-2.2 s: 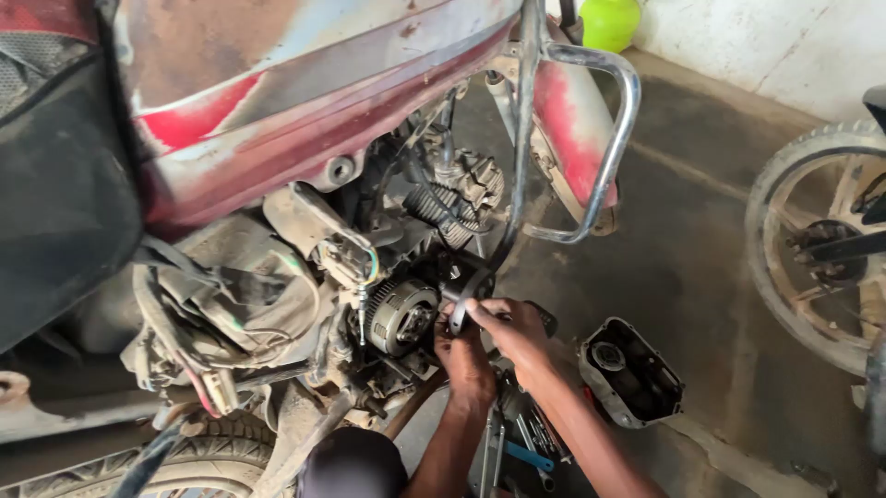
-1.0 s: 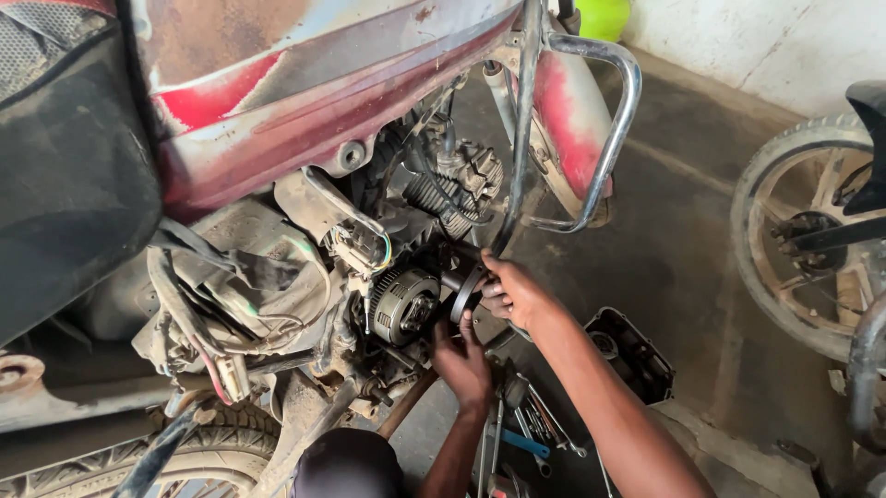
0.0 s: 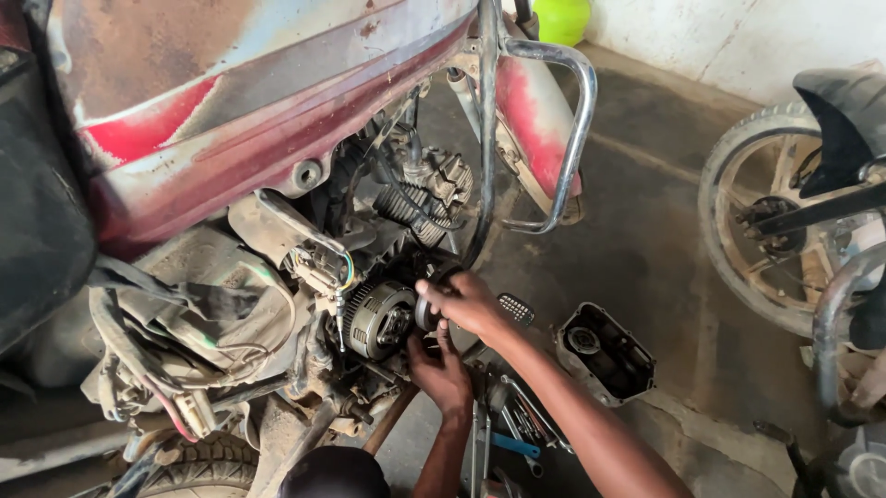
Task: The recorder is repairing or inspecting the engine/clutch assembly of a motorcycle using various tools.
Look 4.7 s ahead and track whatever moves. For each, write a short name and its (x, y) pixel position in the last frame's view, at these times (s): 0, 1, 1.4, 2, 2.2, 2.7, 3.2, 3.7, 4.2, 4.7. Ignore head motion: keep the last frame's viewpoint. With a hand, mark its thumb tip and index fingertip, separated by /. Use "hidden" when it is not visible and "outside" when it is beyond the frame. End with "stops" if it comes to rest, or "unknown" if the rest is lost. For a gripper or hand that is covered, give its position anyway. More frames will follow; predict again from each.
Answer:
left hand: (442, 322)/(429, 324) (442, 335)/(412, 324) (444, 332)/(435, 330) (447, 335)/(438, 330) (436, 330)/(442, 338) (451, 345)/(419, 325) (439, 331)/(435, 331) (447, 330)/(436, 330) (435, 331)/(437, 335) (442, 329)/(436, 329)
right hand: (417, 287)/(431, 306) (416, 307)/(419, 288) (437, 265)/(440, 300) (421, 311)/(429, 309) (418, 332)/(434, 323) (412, 306)/(415, 300) (416, 329)/(437, 333) (417, 333)/(439, 335) (417, 329)/(436, 333) (409, 324)/(437, 330)

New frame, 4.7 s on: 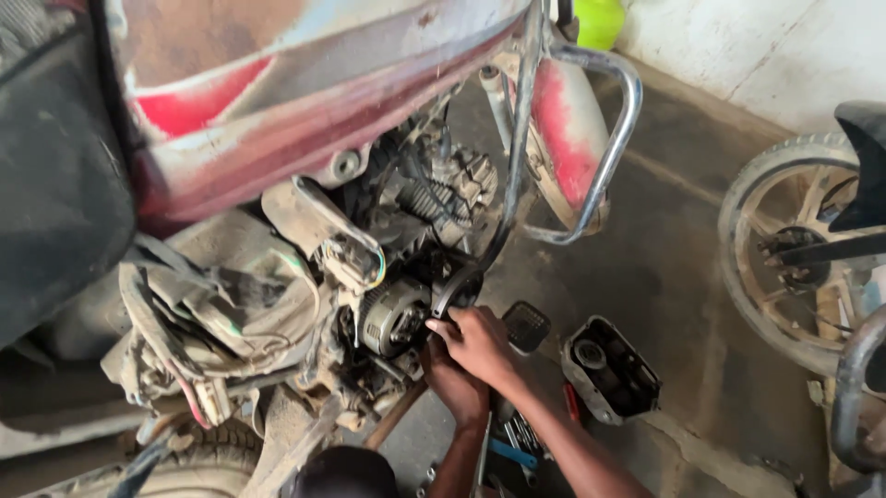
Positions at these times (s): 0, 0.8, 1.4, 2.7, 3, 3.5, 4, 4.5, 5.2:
left hand: (462, 331)/(455, 331) (452, 348)/(443, 329) (439, 329)/(456, 322) (432, 331)/(448, 323) (439, 339)/(446, 332) (442, 345)/(445, 327) (428, 357)/(443, 356) (434, 356)/(443, 354) (444, 360)/(451, 362)
right hand: (429, 323)/(456, 331) (460, 304)/(462, 316) (455, 340)/(452, 338) (443, 367)/(440, 354) (447, 354)/(452, 344) (468, 304)/(508, 279) (427, 333)/(467, 258) (418, 338)/(454, 264) (416, 322)/(455, 255)

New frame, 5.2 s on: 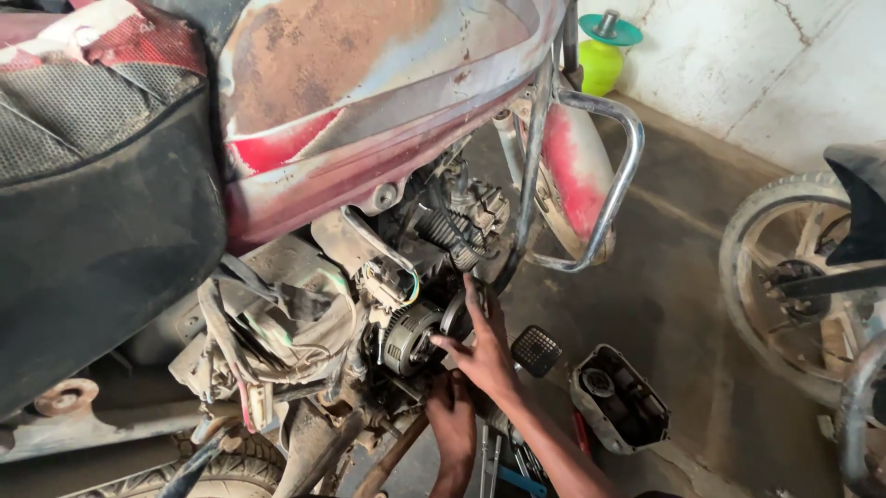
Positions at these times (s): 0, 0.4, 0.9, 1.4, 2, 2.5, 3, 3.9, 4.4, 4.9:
small metal lock nut: hidden hidden hidden hidden hidden hidden (507, 396) (500, 379) (466, 306) (463, 311)
left hand: (456, 374)/(463, 376) (455, 374)/(463, 371) (455, 371)/(462, 370) (417, 371)/(446, 378) (440, 383)/(497, 382) (452, 379)/(509, 380) (511, 411)/(512, 366) (479, 402)/(488, 378) (444, 381)/(453, 360) (436, 372)/(446, 357)
right hand: (432, 335)/(470, 272) (430, 338)/(469, 272) (431, 339)/(470, 270) (484, 357)/(515, 295) (498, 440)/(487, 401) (505, 435)/(493, 402) (515, 408)/(507, 384) (515, 395)/(511, 376) (471, 309)/(473, 302) (462, 310)/(464, 304)

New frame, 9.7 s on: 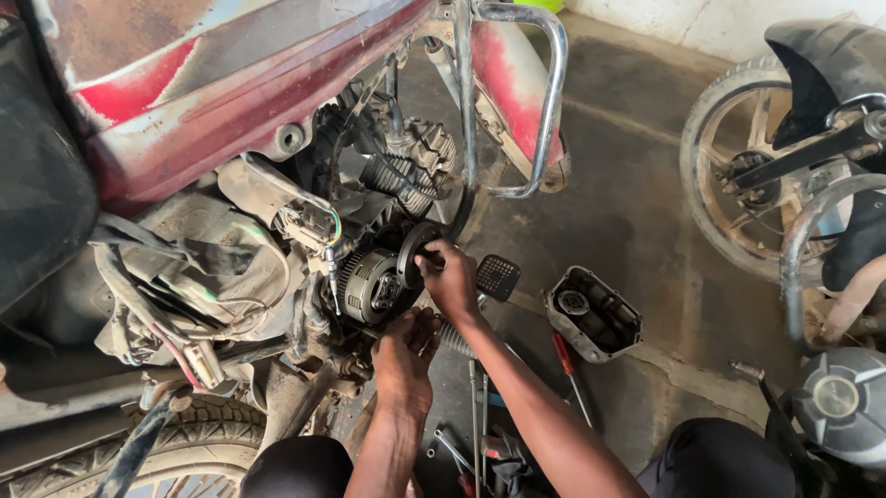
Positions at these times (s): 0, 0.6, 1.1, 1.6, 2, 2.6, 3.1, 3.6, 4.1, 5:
right hand: (417, 258)/(427, 247) (416, 257)/(426, 247) (426, 245)/(420, 266) (432, 271)/(429, 261) (431, 268)/(427, 260) (428, 266)/(430, 246) (422, 270)/(425, 255) (424, 268)/(418, 259) (426, 264)/(430, 248) (425, 264)/(429, 240)

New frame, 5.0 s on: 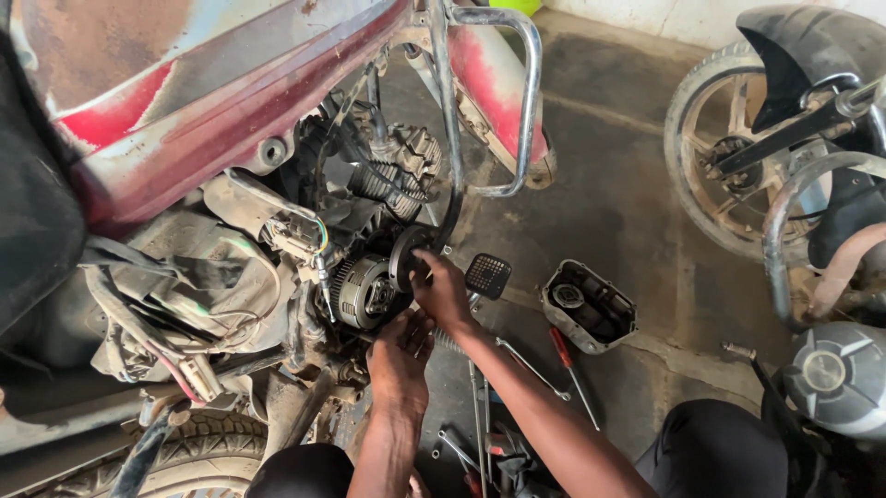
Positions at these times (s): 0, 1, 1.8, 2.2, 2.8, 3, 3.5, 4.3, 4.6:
dark grey rag: (512, 458) (512, 458) (512, 458) (512, 458) (512, 458) (527, 460) (532, 429) (573, 425) (572, 419)
left hand: (401, 318)/(410, 311) (403, 318)/(412, 309) (412, 309)/(420, 302) (422, 303)/(429, 296) stops
right hand: (415, 269)/(418, 246) (408, 265)/(416, 248) (445, 253)/(448, 254) (519, 371)/(524, 368) (504, 436)/(487, 404) (523, 431)/(511, 392) (527, 387)/(536, 386) (560, 392)/(563, 389) (530, 397)/(531, 389)

